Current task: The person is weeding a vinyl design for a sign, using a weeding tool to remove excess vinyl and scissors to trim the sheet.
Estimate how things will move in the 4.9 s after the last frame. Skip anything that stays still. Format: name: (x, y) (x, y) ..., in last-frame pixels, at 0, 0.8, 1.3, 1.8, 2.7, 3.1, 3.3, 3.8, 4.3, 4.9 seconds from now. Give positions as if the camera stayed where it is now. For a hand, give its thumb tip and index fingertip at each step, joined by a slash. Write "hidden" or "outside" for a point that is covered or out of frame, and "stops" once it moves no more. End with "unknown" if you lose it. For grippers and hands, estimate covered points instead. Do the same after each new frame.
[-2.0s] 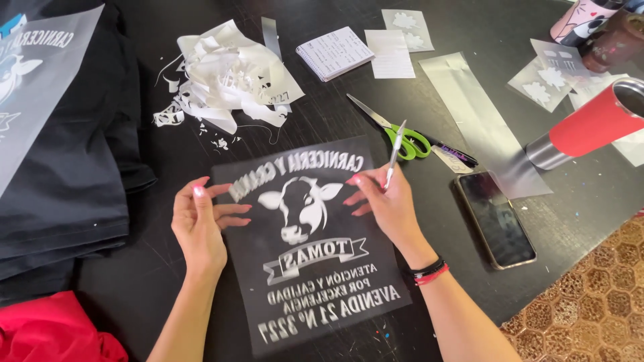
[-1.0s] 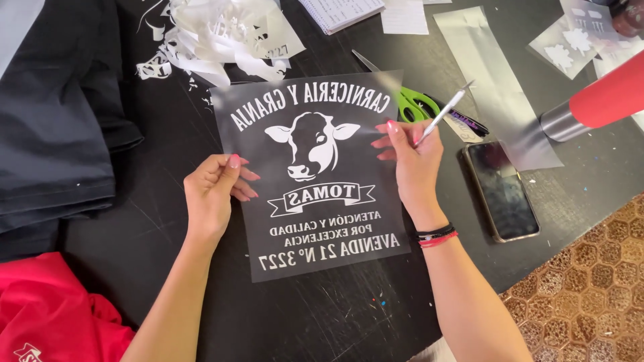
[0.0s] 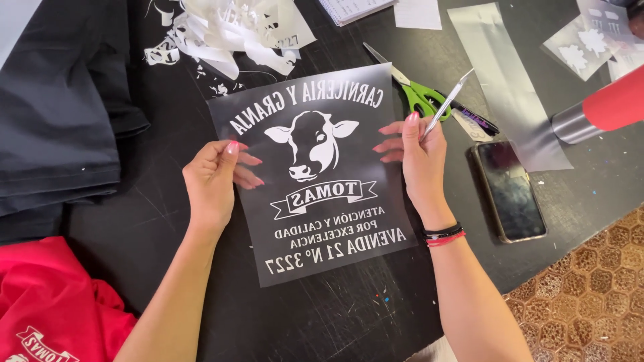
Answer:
clear vinyl sheet with white cow design: (317, 173) (324, 170) (327, 193) (321, 214) stops
silver craft knife: (447, 104) (438, 105) (415, 107) (419, 132) (369, 179) (368, 181) (371, 177) (366, 181) (367, 182) (378, 161)
left hand: (232, 145)/(246, 150) (244, 153)/(248, 148) (285, 172)/(281, 153) (272, 169)/(270, 176) (317, 201)/(314, 180) (313, 201)/(312, 182) (308, 199)/(310, 183) (316, 203)/(315, 180) (287, 176)/(294, 169) (236, 163)/(247, 154)
right hand: (414, 114)/(413, 133) (395, 122)/(415, 135) (427, 117)/(420, 117) (442, 108)/(414, 129) (342, 181)/(345, 177) (340, 183)/(344, 180) (342, 178)/(346, 176) (341, 183)/(347, 181) (339, 183)/(346, 179) (347, 153)/(346, 156)

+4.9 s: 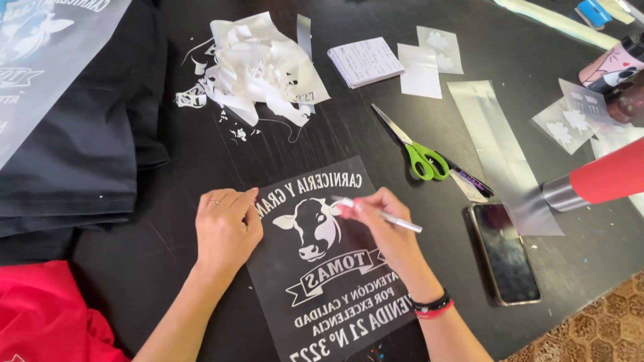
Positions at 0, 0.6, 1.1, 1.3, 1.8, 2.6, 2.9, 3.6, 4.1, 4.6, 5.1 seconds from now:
clear vinyl sheet with white cow design: (327, 259) (327, 259) (327, 259) (327, 259) (327, 259) (318, 268) (312, 246) (333, 172) (268, 158) outside (51, 79)
silver craft knife: (380, 214) (419, 221) (395, 220) (428, 201) (433, 182) (370, 203) (385, 208) (426, 190) (423, 195) (407, 205) (313, 255)
left hand: (246, 202)/(257, 195) (223, 186)/(217, 160) (233, 190)/(238, 169) (212, 194)/(210, 164) (215, 203)/(238, 211) (228, 204)/(247, 203) (212, 177)/(202, 164) (244, 190)/(257, 187) (158, 143)/(169, 134) outside (19, 111)/(20, 81)
right hand: (352, 204)/(351, 206) (415, 205)/(375, 196) (396, 218)/(355, 201) (471, 214)/(413, 180) (428, 177)/(413, 154) (341, 214)/(362, 184) (355, 206)/(370, 182) (420, 172)/(425, 163) (422, 173)/(409, 167) (392, 192)/(381, 185) (295, 253)/(282, 243)

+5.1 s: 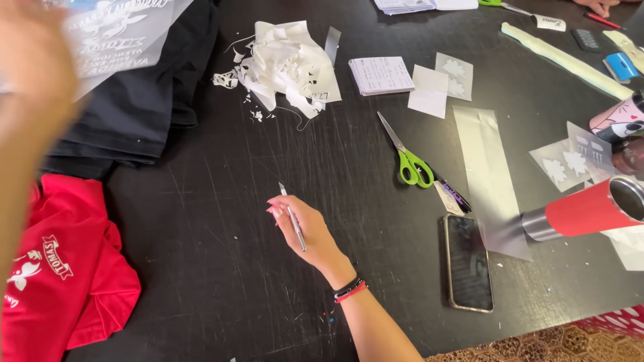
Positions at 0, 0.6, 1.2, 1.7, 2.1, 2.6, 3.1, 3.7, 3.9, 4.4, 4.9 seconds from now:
silver craft knife: (293, 218) (292, 216) (291, 220) (287, 215) (309, 199) (319, 204) (319, 198) (313, 192) (309, 179) (319, 190) (322, 190)
pile of white vinyl scraps: (285, 66) (296, 58) (313, 62) (314, 53) (307, 48) (301, 45) stops
small clear film strip: (332, 43) (334, 40) (357, 36) (356, 38) (365, 34) stops
left hand: (99, 66)/(104, 43) (277, 39)/(245, 40) (289, 167)/(242, 115) (327, 77)/(290, 33) (309, 89)/(272, 47) (261, 286)/(216, 233) (308, 91)/(278, 67) (314, 216)/(311, 195) (301, 198)/(301, 187) (291, 211)/(284, 187) (304, 215)/(302, 219)
right hand: (277, 211)/(270, 204) (275, 207)/(269, 205) (274, 210)/(268, 205) (271, 206)/(267, 200) (293, 191)/(289, 180) (305, 193)/(302, 183) (308, 188)/(304, 177) (308, 187)/(312, 164) (303, 181)/(305, 160) (313, 179)/(333, 158) (312, 182)/(328, 156)

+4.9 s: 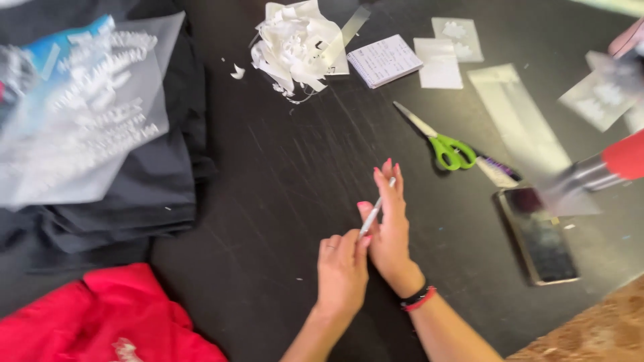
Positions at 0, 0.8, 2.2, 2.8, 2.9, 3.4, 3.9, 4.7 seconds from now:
silver craft knife: (376, 208) (369, 205) (372, 208) (374, 207) (374, 208) (369, 218) (366, 206) (363, 201)
left hand: (364, 238)/(362, 242) (349, 237)/(352, 236) (355, 243)/(359, 259) (355, 241)/(361, 244) (354, 241)/(360, 235) (352, 243)/(359, 244) (350, 237)/(360, 249) (353, 238)/(362, 257)
right hand: (364, 204)/(375, 174) (342, 220)/(337, 213) (352, 212)/(343, 210) (354, 211)/(342, 210) (353, 212)/(342, 211) (352, 215)/(343, 216) (357, 207)/(352, 188) (369, 195)/(354, 183)

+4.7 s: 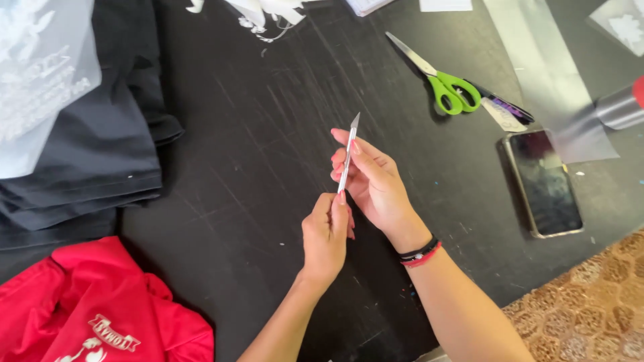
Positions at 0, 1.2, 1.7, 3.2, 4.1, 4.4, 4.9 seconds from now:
silver craft knife: (348, 156) (349, 155) (347, 163) (345, 189) (335, 173) (345, 152) (311, 158)
left hand: (339, 197)/(350, 217) (348, 199)/(349, 197) (350, 200)/(349, 203) (349, 199)/(352, 224) (337, 196)/(346, 208) (346, 198)/(355, 200) (327, 196)/(334, 180)
right hand: (353, 149)/(337, 135) (350, 150)/(330, 143) (352, 150)/(332, 145) (341, 168)/(358, 185) (341, 158)/(317, 167) (344, 154)/(329, 170) (315, 175)/(302, 192)

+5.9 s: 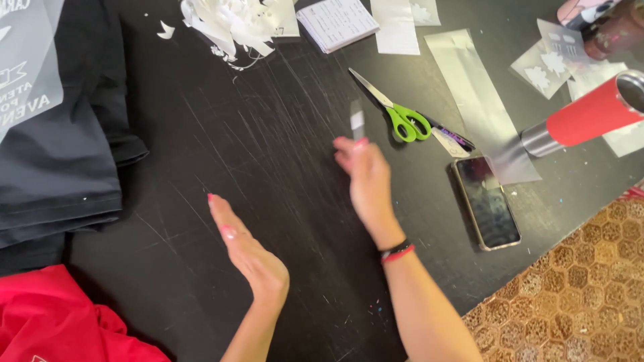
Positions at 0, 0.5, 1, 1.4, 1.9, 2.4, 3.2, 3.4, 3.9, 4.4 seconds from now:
silver craft knife: (358, 136) (378, 122) (379, 123) (322, 146) (367, 127) (428, 288) (297, 159) (251, 182) (303, 182) (299, 181)
left hand: (228, 230)/(213, 201) (239, 228)/(228, 195) (246, 225)/(238, 195) (253, 219)/(246, 191) (255, 220)/(240, 193) (263, 214)/(253, 189) (258, 219)/(253, 190) (268, 214)/(258, 188) (270, 212)/(257, 193) (286, 213)/(290, 202)
right hand: (358, 148)/(340, 152) (380, 130)/(366, 146) (378, 130)/(364, 144) (326, 159)/(312, 174) (366, 140)/(346, 151) (345, 305)/(327, 357) (299, 172)/(284, 188) (264, 197)/(246, 195) (292, 188)/(288, 189) (300, 178)/(284, 172)

